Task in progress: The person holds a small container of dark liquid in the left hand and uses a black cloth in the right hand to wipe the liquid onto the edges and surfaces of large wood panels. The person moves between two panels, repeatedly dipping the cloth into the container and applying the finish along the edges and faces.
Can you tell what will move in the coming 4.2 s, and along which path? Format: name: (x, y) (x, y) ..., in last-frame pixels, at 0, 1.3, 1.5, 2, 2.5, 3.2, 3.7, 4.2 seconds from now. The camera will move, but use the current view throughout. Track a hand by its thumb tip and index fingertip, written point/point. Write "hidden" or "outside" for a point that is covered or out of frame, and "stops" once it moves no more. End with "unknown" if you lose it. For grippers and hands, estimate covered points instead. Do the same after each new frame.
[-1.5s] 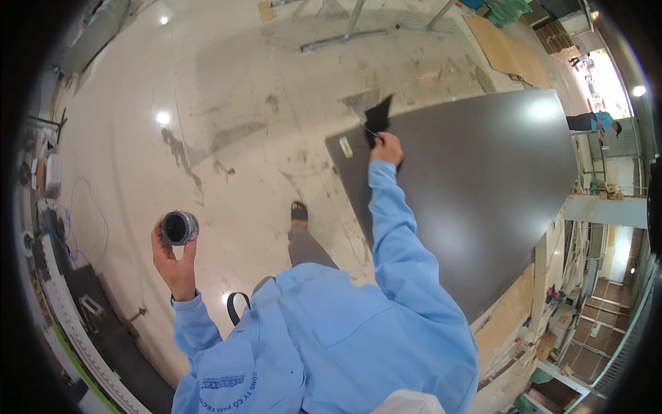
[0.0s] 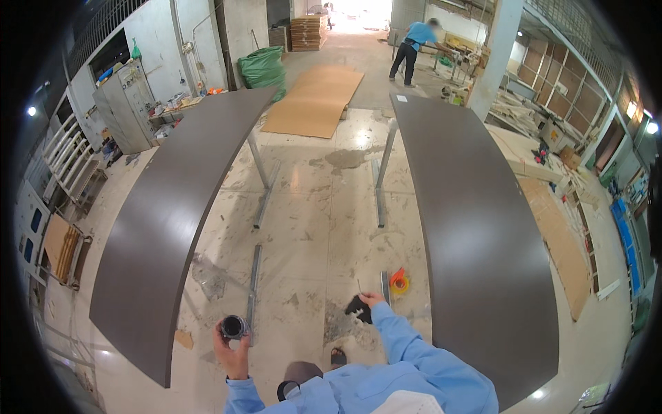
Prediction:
small container of dark liquid: (234, 328) (289, 93) (292, 86) (289, 66) (281, 64) (249, 73) (233, 77) (215, 87)
black cloth: (359, 308) (361, 179) (349, 144) (374, 169) (359, 125) (325, 101) (293, 99) (236, 96)
thin applicator stick: (360, 288) (356, 156) hidden hidden hidden (321, 88) (286, 88) (232, 87)
left hand: (247, 333)/(225, 320) (292, 100)/(286, 96) (295, 92)/(289, 89) (293, 72)/(288, 69) (285, 68)/(277, 68) (253, 76)/(246, 78) (236, 81)/(230, 83) (218, 91)/(213, 92)
right hand: (357, 295)/(359, 295) (356, 162)/(358, 164) (353, 132)/(354, 134) (367, 151)/(369, 153) (350, 111)/(352, 115) (320, 91)/(321, 91) (286, 90)/(287, 91) (234, 87)/(234, 87)

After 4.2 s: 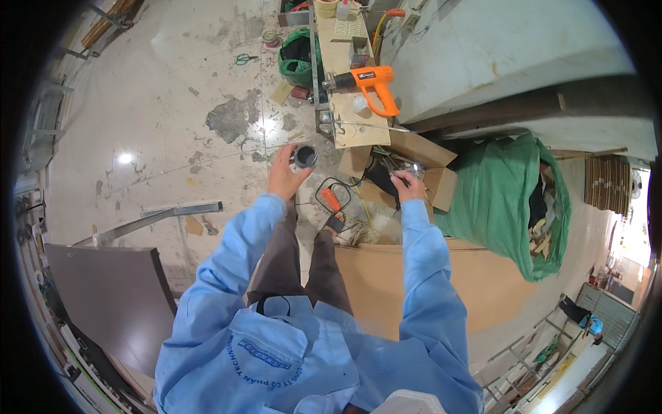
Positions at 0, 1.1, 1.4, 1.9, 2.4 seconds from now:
small container of dark liquid: (304, 157) (344, 114) (343, 116) (344, 110) (344, 110)
black cloth: (381, 177) (354, 153) (347, 150) (350, 150) (341, 141)
thin applicator stick: (391, 172) (349, 123) (347, 123) (346, 126) hidden
left hand: (311, 167)/(300, 144) (343, 133)/(340, 112) (337, 134)/(332, 114) (332, 133)/(322, 115) (268, 214)/(267, 202)
right hand: (392, 179)/(394, 175) (350, 129)/(355, 127) (346, 126)/(354, 125) (361, 139)/(377, 123) (359, 203)/(361, 204)

